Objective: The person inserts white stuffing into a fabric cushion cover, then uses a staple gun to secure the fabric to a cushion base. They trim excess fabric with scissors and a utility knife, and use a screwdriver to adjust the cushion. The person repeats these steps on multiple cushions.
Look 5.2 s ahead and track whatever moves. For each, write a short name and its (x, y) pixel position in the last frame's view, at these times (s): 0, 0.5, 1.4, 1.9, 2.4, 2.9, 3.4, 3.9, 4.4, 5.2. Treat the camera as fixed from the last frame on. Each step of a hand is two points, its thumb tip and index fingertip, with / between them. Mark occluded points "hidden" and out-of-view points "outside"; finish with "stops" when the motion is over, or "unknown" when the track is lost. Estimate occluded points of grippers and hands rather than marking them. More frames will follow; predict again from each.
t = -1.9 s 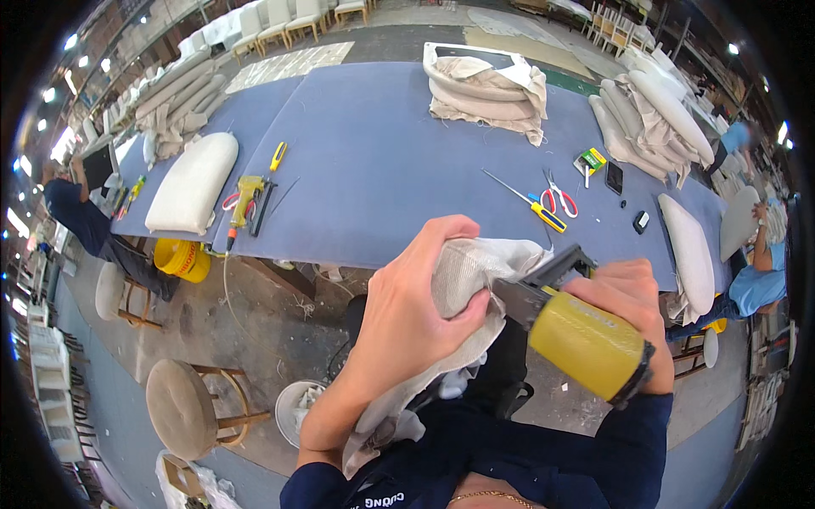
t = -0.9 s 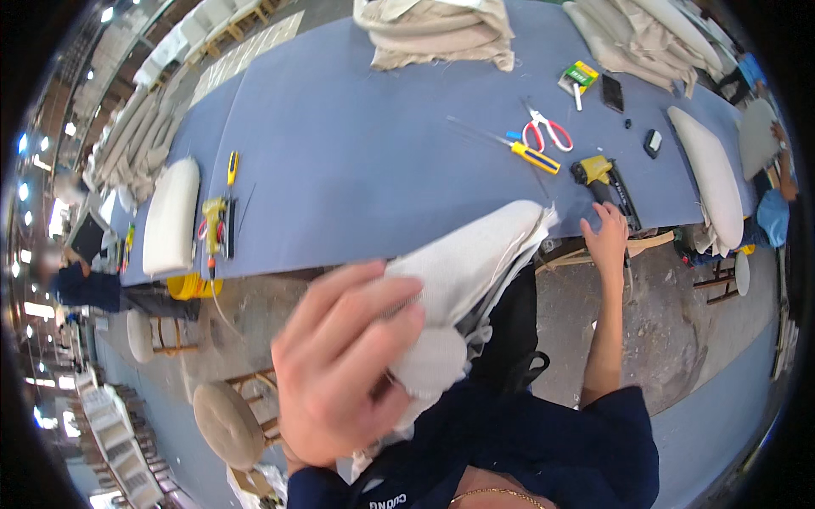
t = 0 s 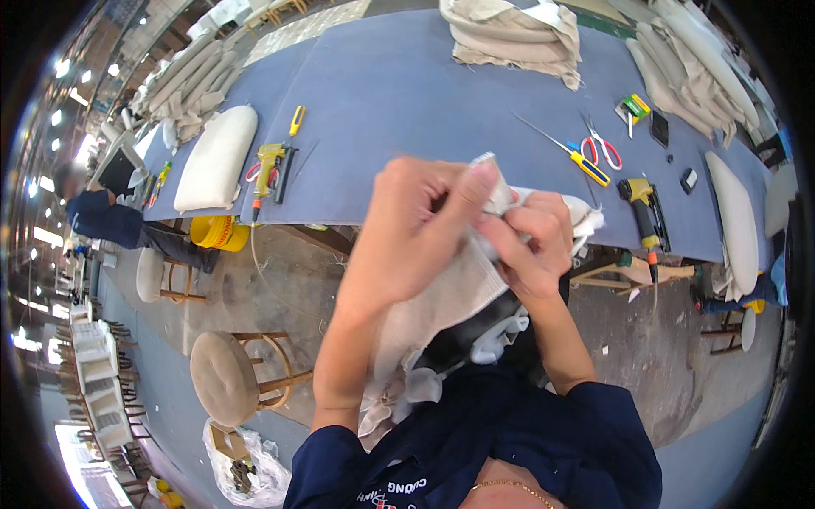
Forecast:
beige fabric-covered cushion with black base: (458, 293) (450, 317) (477, 279) (482, 284) (502, 280) (481, 260) (459, 261) (437, 275) (459, 279) (544, 273)
thin dark metal poking rod: (590, 191) (590, 191) (590, 191) (590, 191) (590, 191) (599, 198) (607, 204) (570, 219) (481, 255) (531, 283)
wad of white stuffing: hidden hidden (537, 241) (465, 202) (433, 243) (433, 240) (423, 232) (432, 236) (457, 258) hidden
left hand: (484, 167)/(473, 210) (518, 187)/(482, 214) (457, 156)/(465, 179) (452, 153)/(450, 188) (407, 221)/(416, 214) (378, 232)/(411, 198) (376, 226)/(404, 195) (389, 221)/(407, 197) (421, 241)/(422, 213) (507, 303)/(534, 283)
right hand: (478, 236)/(483, 210) (512, 307)/(520, 301) (531, 259)/(526, 241) (464, 219)/(470, 189) (419, 248)/(447, 208) (587, 191)/(597, 192) (620, 194)/(618, 197) (568, 207)/(568, 196) (492, 267)/(516, 276) (547, 293)/(569, 287)

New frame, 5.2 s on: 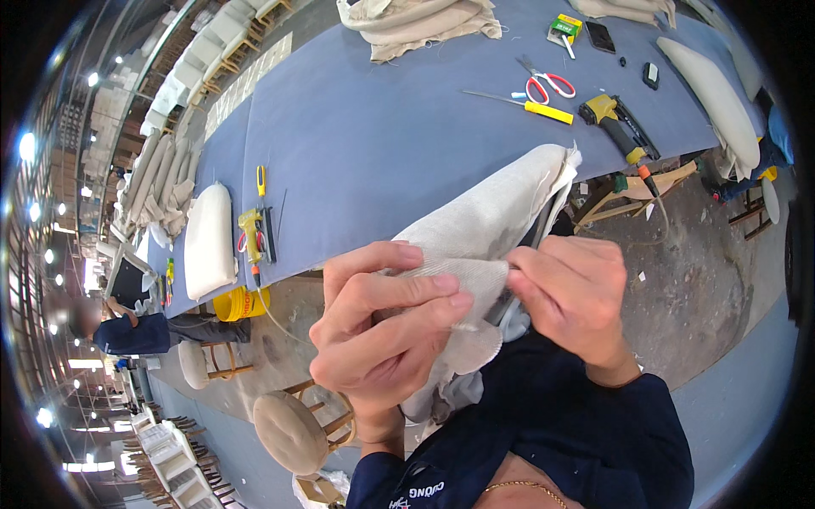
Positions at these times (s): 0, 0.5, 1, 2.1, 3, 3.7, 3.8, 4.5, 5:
beige fabric-covered cushion with black base: (471, 261) (472, 269) (457, 286) (512, 293) (503, 284) (516, 278) (516, 279) (558, 273) (581, 250)
thin dark metal poking rod: (490, 263) (535, 267) (560, 260) hidden hidden hidden hidden hidden hidden
left hand: (450, 303)/(453, 281) (447, 282)/(447, 239) (467, 296)/(481, 243) (557, 317)/(559, 230) (533, 310)/(529, 220) (546, 325)/(528, 226) (546, 325)/(530, 223) (589, 322)/(609, 216) (631, 337)/(658, 246)
right hand: (501, 273)/(520, 258) (530, 273)/(550, 269) (548, 266)/(571, 261) (591, 274)/(611, 238) (563, 287)/(570, 276) (568, 286)/(583, 260) (561, 295)/(574, 277) (619, 291)/(627, 282) (650, 324)/(656, 308)

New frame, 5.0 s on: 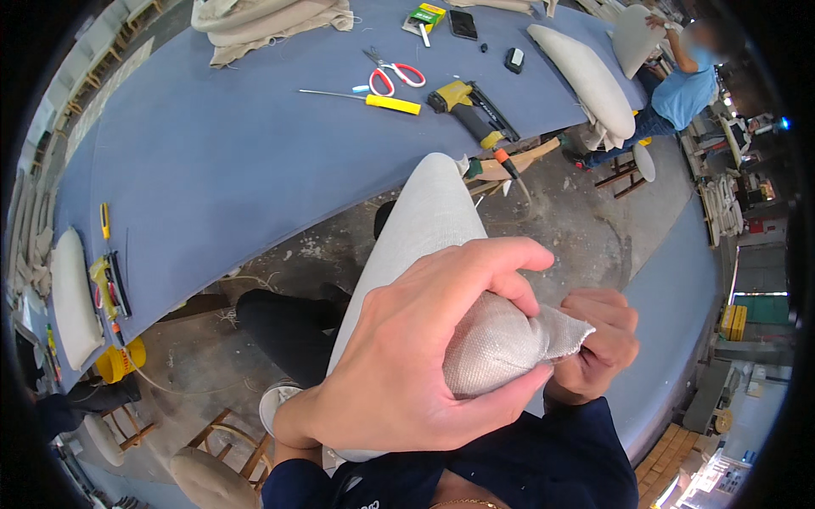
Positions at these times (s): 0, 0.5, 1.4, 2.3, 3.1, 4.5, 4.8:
beige fabric-covered cushion with black base: (433, 280) (435, 278) (396, 281) (280, 290) (274, 269) (366, 328) (366, 328)
thin dark metal poking rod: hidden hidden hidden hidden (334, 381) (327, 168) hidden
wad of white stuffing: hidden hidden hidden (302, 391) (304, 383) (291, 145) (296, 156)
left hand: (516, 364)/(538, 264) (543, 370)/(574, 290) (418, 377)/(429, 267) (240, 326)/(203, 302) (242, 333)/(201, 300) (285, 155)/(280, 135) (286, 158)/(294, 156)
right hand: (536, 336)/(539, 313) (560, 334)/(574, 324) (537, 281)/(536, 288) (328, 415)/(300, 406) (327, 404)/(341, 396) (275, 137)/(284, 129) (294, 94)/(286, 113)

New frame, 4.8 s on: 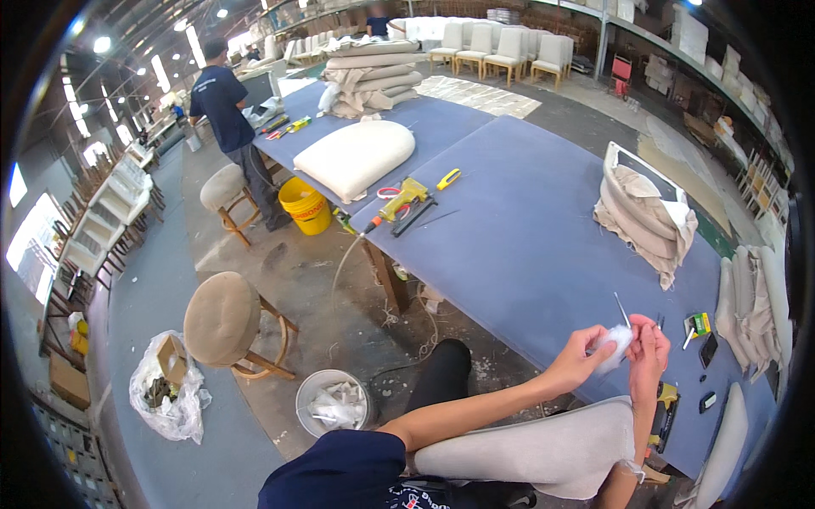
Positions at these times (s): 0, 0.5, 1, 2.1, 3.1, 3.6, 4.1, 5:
beige fabric-covered cushion with black base: (535, 448) (535, 448) (535, 448) (550, 418) (504, 385) (494, 388) (507, 381) (482, 385)
thin dark metal poking rod: hidden hidden hidden hidden (635, 298) (615, 376) (565, 478) (490, 419)
wad of white stuffing: (614, 346) (616, 342) (657, 330) (621, 302) (597, 291) (621, 348) (484, 447) (473, 393)
left hand: (613, 343)/(611, 344) (619, 347)/(605, 359) (603, 355)/(603, 371) (528, 454)/(507, 443) (485, 415)/(441, 402) (462, 405)/(432, 403) (471, 414)/(445, 411) (443, 359)/(425, 373)
right hand: (645, 322)/(631, 323) (628, 330)/(626, 349) (666, 326)/(650, 344) (620, 296)/(613, 293) (612, 285)/(596, 283) (628, 334)/(613, 325) (475, 452)/(482, 439) (482, 437)/(480, 422)

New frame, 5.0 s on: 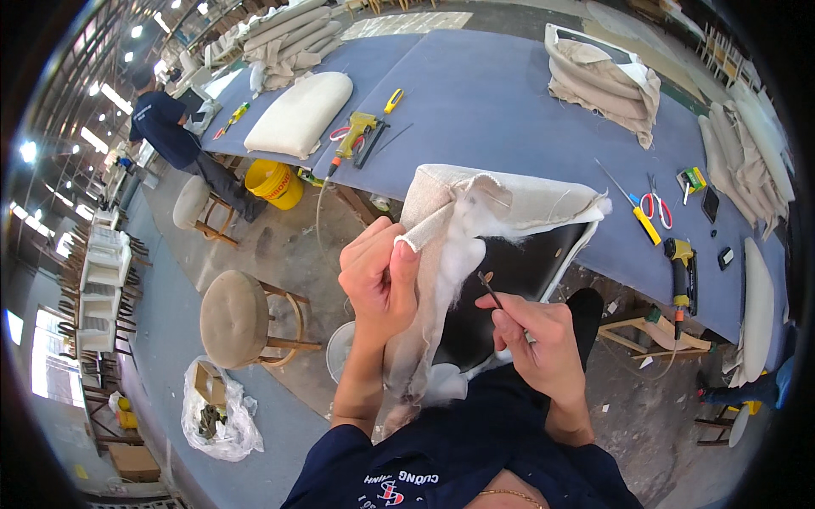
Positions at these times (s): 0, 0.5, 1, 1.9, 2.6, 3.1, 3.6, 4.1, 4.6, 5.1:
beige fabric-covered cushion with black base: (478, 267) (489, 258) (491, 266) (560, 306) (575, 343) (581, 357) (582, 354) (584, 368) (579, 361) (571, 357)
thin dark metal poking rod: (494, 295) (506, 319) (519, 344) hidden hidden hidden hidden hidden hidden hidden
wad of white stuffing: (458, 265) (490, 282) (503, 285) hidden hidden hidden hidden hidden hidden hidden
small tuft of white stuffing: hidden hidden hidden hidden (619, 284) (633, 316) (643, 294) (656, 325) (645, 315) (637, 316)
left hand: (411, 235)/(403, 259) (459, 282)/(436, 294) (474, 300)/(448, 303) (562, 404)/(564, 388) (603, 367)/(654, 320) (630, 384)/(666, 350) (629, 368)/(669, 340) (650, 387)/(671, 357) (648, 380)/(669, 347) (641, 383)/(671, 349)
right hand: (492, 318)/(485, 302) (477, 317)/(485, 315) (512, 356)/(508, 335) (564, 400)/(565, 382) (591, 410)/(597, 393) (593, 421)/(603, 401) (601, 410)/(603, 401) (608, 420)/(617, 407) (604, 417)/(611, 409) (600, 418)/(595, 413)

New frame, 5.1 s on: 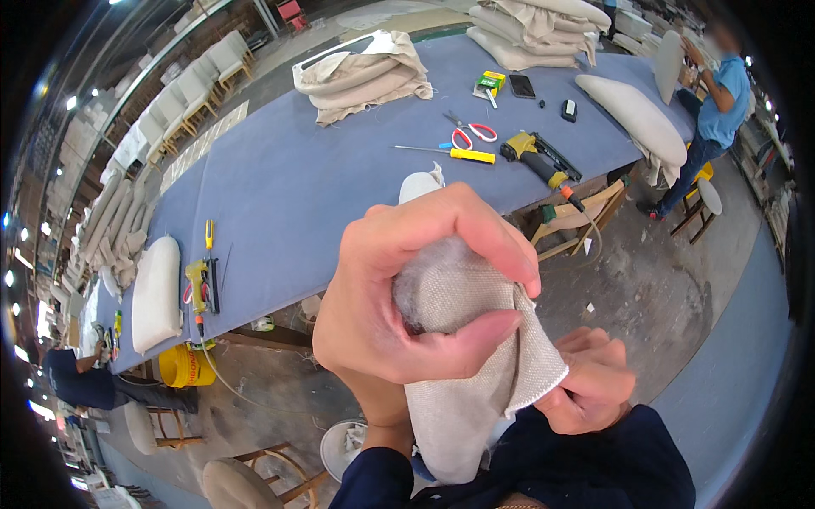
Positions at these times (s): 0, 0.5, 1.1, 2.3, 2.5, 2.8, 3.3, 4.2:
beige fabric-covered cushion with black base: (465, 337) (493, 335) (482, 330) (391, 293) (391, 293) (391, 293) (391, 293) (362, 312)
thin dark metal poking rod: hidden hidden hidden (250, 233) (247, 221) (236, 207) (252, 181) (275, 148)
small tuft of white stuffing: (423, 274) (483, 271) hidden (252, 252) (257, 245) (256, 220) (259, 213) (271, 148)
left hand: (511, 327)/(509, 261) (523, 323)/(541, 275) (509, 338)/(517, 280) (223, 259)/(227, 242) (232, 247)/(239, 230) (238, 237)/(242, 233) (244, 236)/(278, 267) (362, 375)/(332, 383)
right hand: (525, 380)/(524, 374) (543, 370)/(540, 358) (548, 376)/(540, 359) (252, 255)/(269, 248) (242, 234)/(263, 238) (238, 226)/(266, 232) (244, 185)/(270, 199) (263, 163)/(276, 152)

